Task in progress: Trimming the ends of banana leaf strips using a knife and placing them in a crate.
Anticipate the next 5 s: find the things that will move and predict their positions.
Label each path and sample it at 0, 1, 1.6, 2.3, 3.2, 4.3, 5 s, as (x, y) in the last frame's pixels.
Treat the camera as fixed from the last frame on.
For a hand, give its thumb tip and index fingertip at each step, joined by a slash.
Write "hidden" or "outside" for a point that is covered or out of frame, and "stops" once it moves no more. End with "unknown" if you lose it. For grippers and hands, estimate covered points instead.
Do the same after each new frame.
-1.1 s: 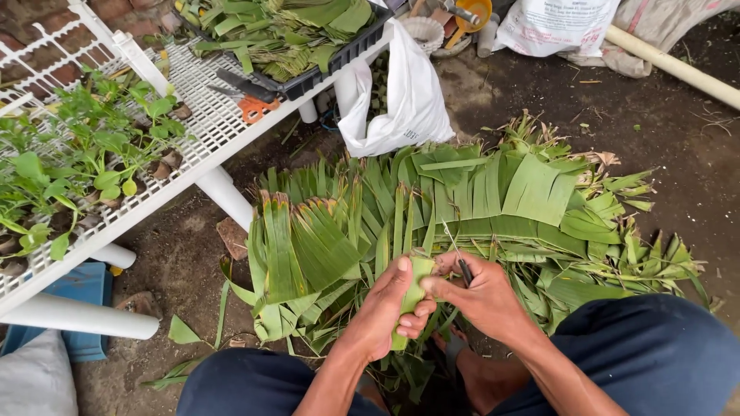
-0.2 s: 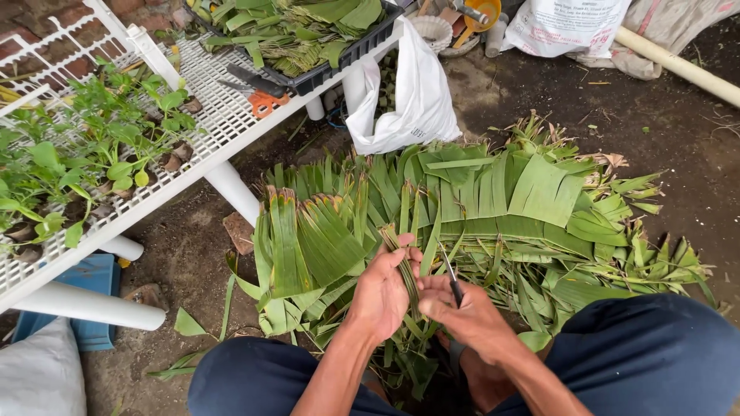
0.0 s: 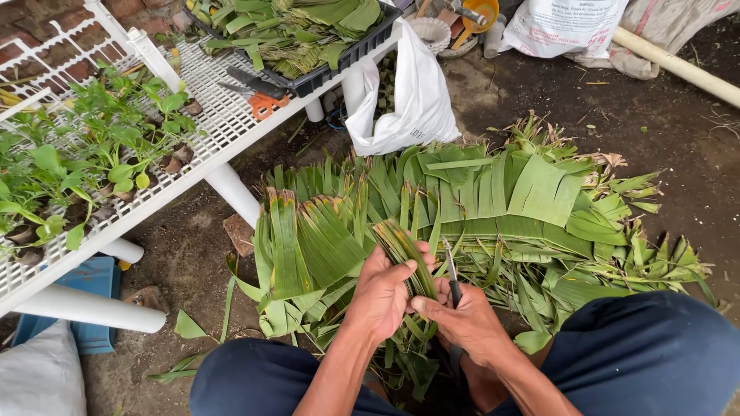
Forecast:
black-handled knife: (452, 280) (448, 283) (463, 281) (476, 269) (466, 269) (471, 265) (478, 261)
bunch of banana leaf strips: (407, 259) (408, 258) (412, 256) (415, 259) (416, 260) (419, 258) (430, 262)
left hand: (416, 264)/(411, 244) (407, 264)/(401, 244) (415, 265)/(420, 239) (409, 262)/(402, 241) (413, 260)/(413, 235) (429, 261)/(411, 263) (426, 261)/(415, 259)
right hand: (415, 303)/(420, 303) (427, 290)/(433, 265) (427, 291)/(433, 271) (448, 277)/(477, 304) (440, 284)/(471, 303) (438, 288)/(448, 287) (444, 282)/(474, 291)

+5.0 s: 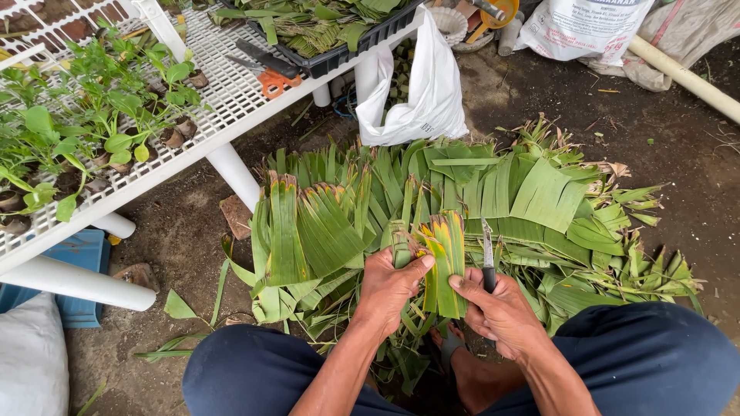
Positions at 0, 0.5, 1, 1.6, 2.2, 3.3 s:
black-handled knife: (488, 263) (494, 263) (497, 259) (550, 240) (499, 251) (494, 253)
bunch of banana leaf strips: (438, 261) (444, 261) (450, 256) (508, 225) (458, 243) (448, 247)
left hand: (434, 260)/(423, 257) (433, 258)/(425, 255) (431, 254)/(427, 252) (392, 302)/(394, 300) (445, 261)/(448, 260) (428, 257)/(420, 254)
right hand: (451, 282)/(481, 294) (452, 284)/(482, 289) (455, 278)/(482, 279) (499, 254)/(506, 254) (456, 274)/(479, 275) (449, 274)/(470, 283)

